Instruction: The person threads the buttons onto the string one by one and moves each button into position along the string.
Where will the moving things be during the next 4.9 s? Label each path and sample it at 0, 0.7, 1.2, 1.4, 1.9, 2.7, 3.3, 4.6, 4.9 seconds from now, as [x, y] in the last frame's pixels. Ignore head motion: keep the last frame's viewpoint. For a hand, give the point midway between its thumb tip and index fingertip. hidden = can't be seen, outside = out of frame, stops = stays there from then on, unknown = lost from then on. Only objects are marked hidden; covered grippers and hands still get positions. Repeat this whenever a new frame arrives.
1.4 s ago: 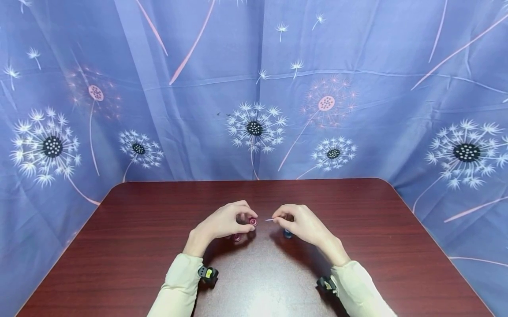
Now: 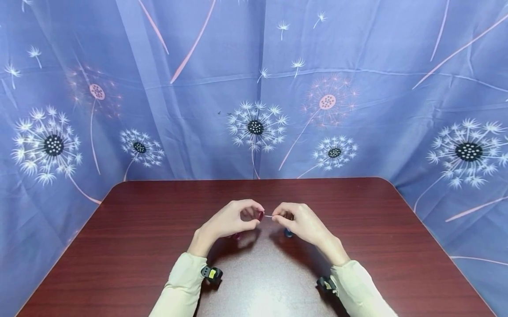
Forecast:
magenta button: [261, 216] [264, 217] [265, 219] [266, 219] stops

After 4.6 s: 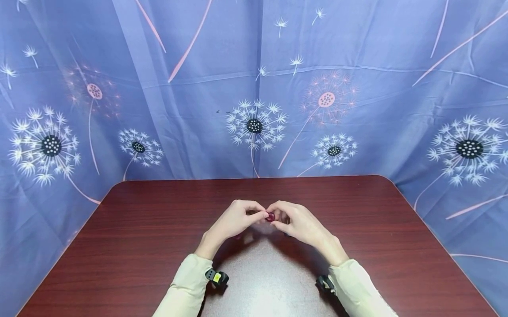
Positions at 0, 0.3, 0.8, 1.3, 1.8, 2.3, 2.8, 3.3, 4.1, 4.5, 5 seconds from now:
thin lilac string: hidden hidden [263, 222] [264, 224] [266, 226] [268, 229] [270, 229] [270, 229] [269, 227] [264, 224] [265, 223]
magenta button: [271, 217] [269, 219] [269, 223] [272, 227] [274, 230] [278, 235] stops
left hand: [270, 216] [268, 217] [263, 223] [261, 224] [260, 224] [261, 227] [260, 227] [261, 226] stops
right hand: [272, 219] [271, 221] [271, 224] [274, 227] [277, 232] [281, 235] [283, 235] [280, 228] [271, 222] stops

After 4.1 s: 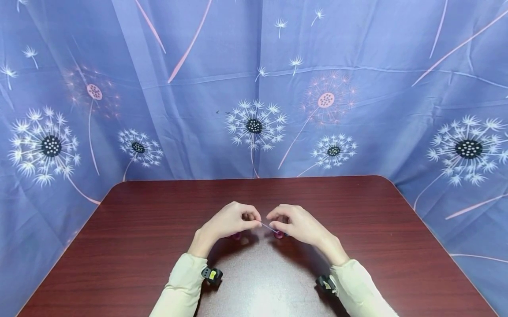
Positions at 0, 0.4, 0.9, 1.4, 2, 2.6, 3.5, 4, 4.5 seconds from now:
magenta button: [237, 235] [237, 235] [237, 235] [237, 235] [237, 235] [237, 234] [237, 233] [242, 225] [245, 217]
left hand: [262, 225] [264, 224] [265, 225] [262, 225] [254, 228] [247, 233] [241, 237] [247, 228] [251, 218]

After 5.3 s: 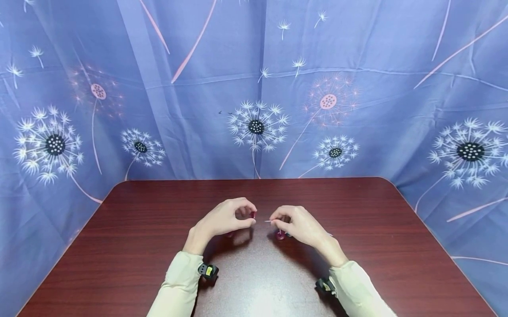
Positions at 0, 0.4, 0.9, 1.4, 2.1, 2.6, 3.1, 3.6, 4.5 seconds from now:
thin lilac string: [268, 221] [268, 219] [267, 219] [267, 220] [268, 221] [267, 222] [326, 233] stops
magenta button: [253, 215] [257, 216] [261, 219] [263, 221] [265, 222] [266, 221] [266, 220] [267, 219] [266, 223]
left hand: [257, 218] [260, 218] [264, 221] [266, 222] [268, 223] [270, 222] [269, 219] [269, 218] [264, 222]

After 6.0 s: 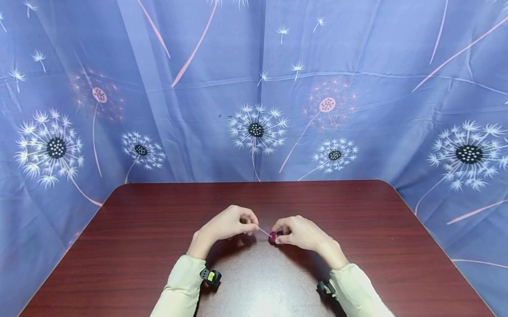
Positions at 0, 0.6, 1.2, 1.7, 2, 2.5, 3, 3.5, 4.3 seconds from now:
left hand: [260, 229] [261, 229] [263, 228] [265, 229] [264, 229] [265, 228] [263, 228] [250, 228] [234, 235]

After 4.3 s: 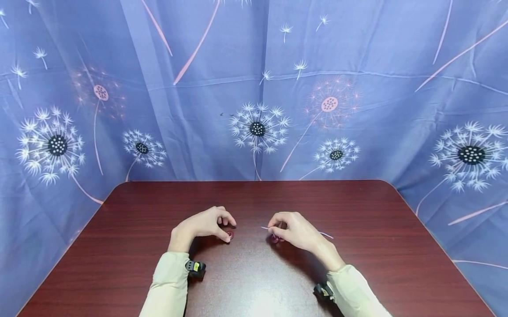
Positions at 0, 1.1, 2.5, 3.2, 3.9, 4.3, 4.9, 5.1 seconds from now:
magenta button: [229, 234] [232, 231] [249, 222] [259, 224] [263, 226] stops
left hand: [235, 235] [235, 233] [254, 223] [262, 224] [266, 228] stops

